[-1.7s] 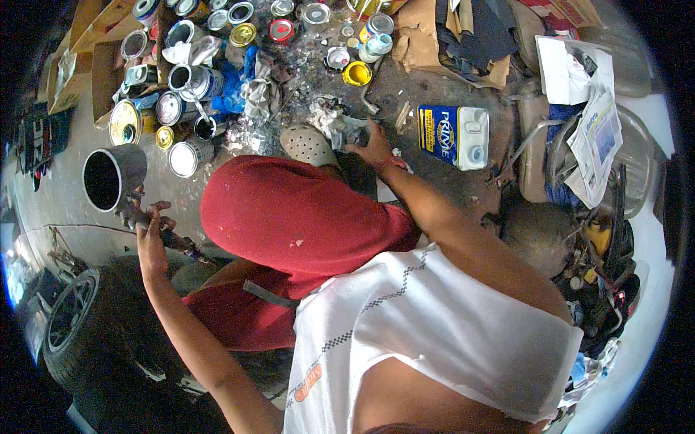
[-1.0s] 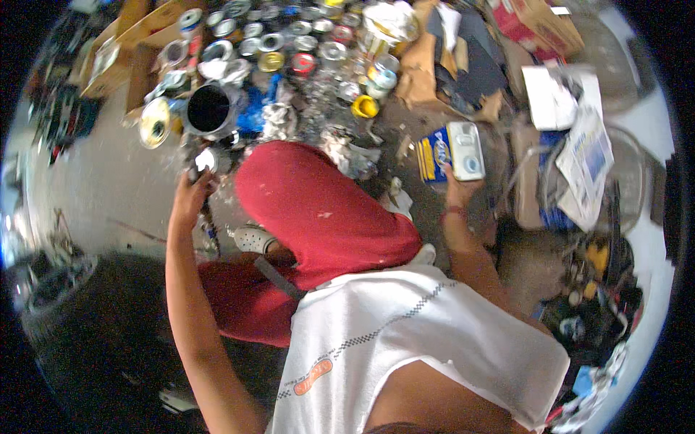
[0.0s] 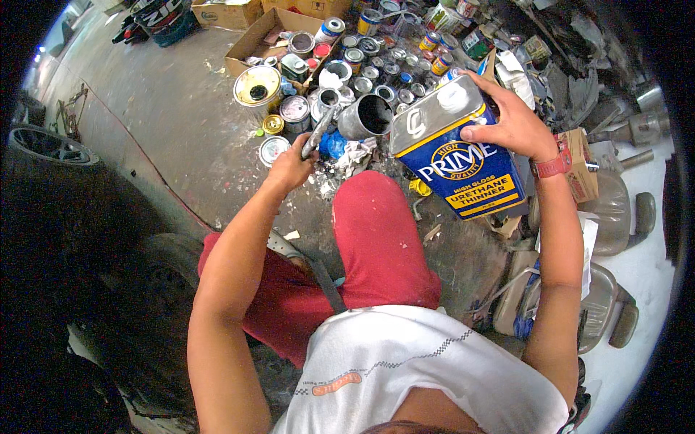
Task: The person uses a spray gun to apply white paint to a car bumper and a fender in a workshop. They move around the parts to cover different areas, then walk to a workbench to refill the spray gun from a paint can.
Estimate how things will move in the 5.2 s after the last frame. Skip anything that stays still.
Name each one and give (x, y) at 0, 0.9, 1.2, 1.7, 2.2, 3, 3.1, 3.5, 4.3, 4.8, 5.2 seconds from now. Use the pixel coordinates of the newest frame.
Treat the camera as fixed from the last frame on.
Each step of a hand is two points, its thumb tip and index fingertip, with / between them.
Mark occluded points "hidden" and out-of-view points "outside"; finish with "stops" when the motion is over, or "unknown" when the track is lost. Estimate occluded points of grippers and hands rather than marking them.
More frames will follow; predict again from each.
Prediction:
spray gun with grey paint cup: (335, 124) (341, 128) (344, 131) (350, 128) (298, 105) (235, 125) (237, 126) (269, 112) (265, 109) (255, 105) (264, 108)
blue and yellow Prime thinner can: (458, 150) (465, 150) (466, 149) (456, 150) (481, 210) (463, 225) (462, 223) hidden hidden (473, 199) (473, 199)
flat metal stirring stick: (319, 133) (319, 133) (319, 133) (319, 133) (319, 133) (319, 133) (319, 133) (319, 133) (351, 127) (396, 105) (335, 37)
left hand: (316, 155)/(310, 135) (321, 162)/(314, 141) (324, 162)/(318, 143) (328, 160)/(321, 143) (289, 142)/(284, 142) (239, 160)/(238, 147) (241, 161)/(240, 148) (260, 151)/(245, 139) (256, 149)/(246, 137) (249, 146)/(243, 136) (255, 148)/(250, 142)
right hand: (465, 136)/(464, 75) (448, 131)/(450, 76) (449, 132)/(453, 83) (473, 166)/(487, 110) (486, 220)/(515, 213) (462, 235)/(488, 229) (460, 232)/(486, 223) (335, 144)/(343, 140) (356, 120)/(353, 125) (414, 97)/(404, 100) (344, 17)/(338, 27)

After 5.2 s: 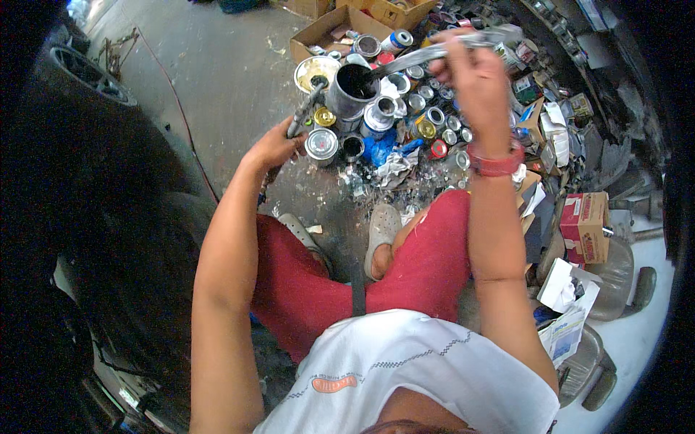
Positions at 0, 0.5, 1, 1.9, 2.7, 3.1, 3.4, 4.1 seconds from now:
spray gun with grey paint cup: (326, 98) (327, 109) stops
flat metal stirring stick: (434, 52) (389, 65) (395, 74) (395, 72) (395, 71) (404, 66) (406, 68) (397, 71)
left hand: (308, 134)/(301, 127) (313, 142)/(308, 137) (311, 145)/(310, 135) (313, 147)/(306, 143) stops
right hand: (446, 37)/(433, 43) (379, 67)/(388, 74) (390, 66)/(397, 77) (384, 70)/(394, 81) (384, 71)/(391, 79) (393, 66)/(401, 75) (398, 61)/(408, 78) (386, 67)/(395, 78)

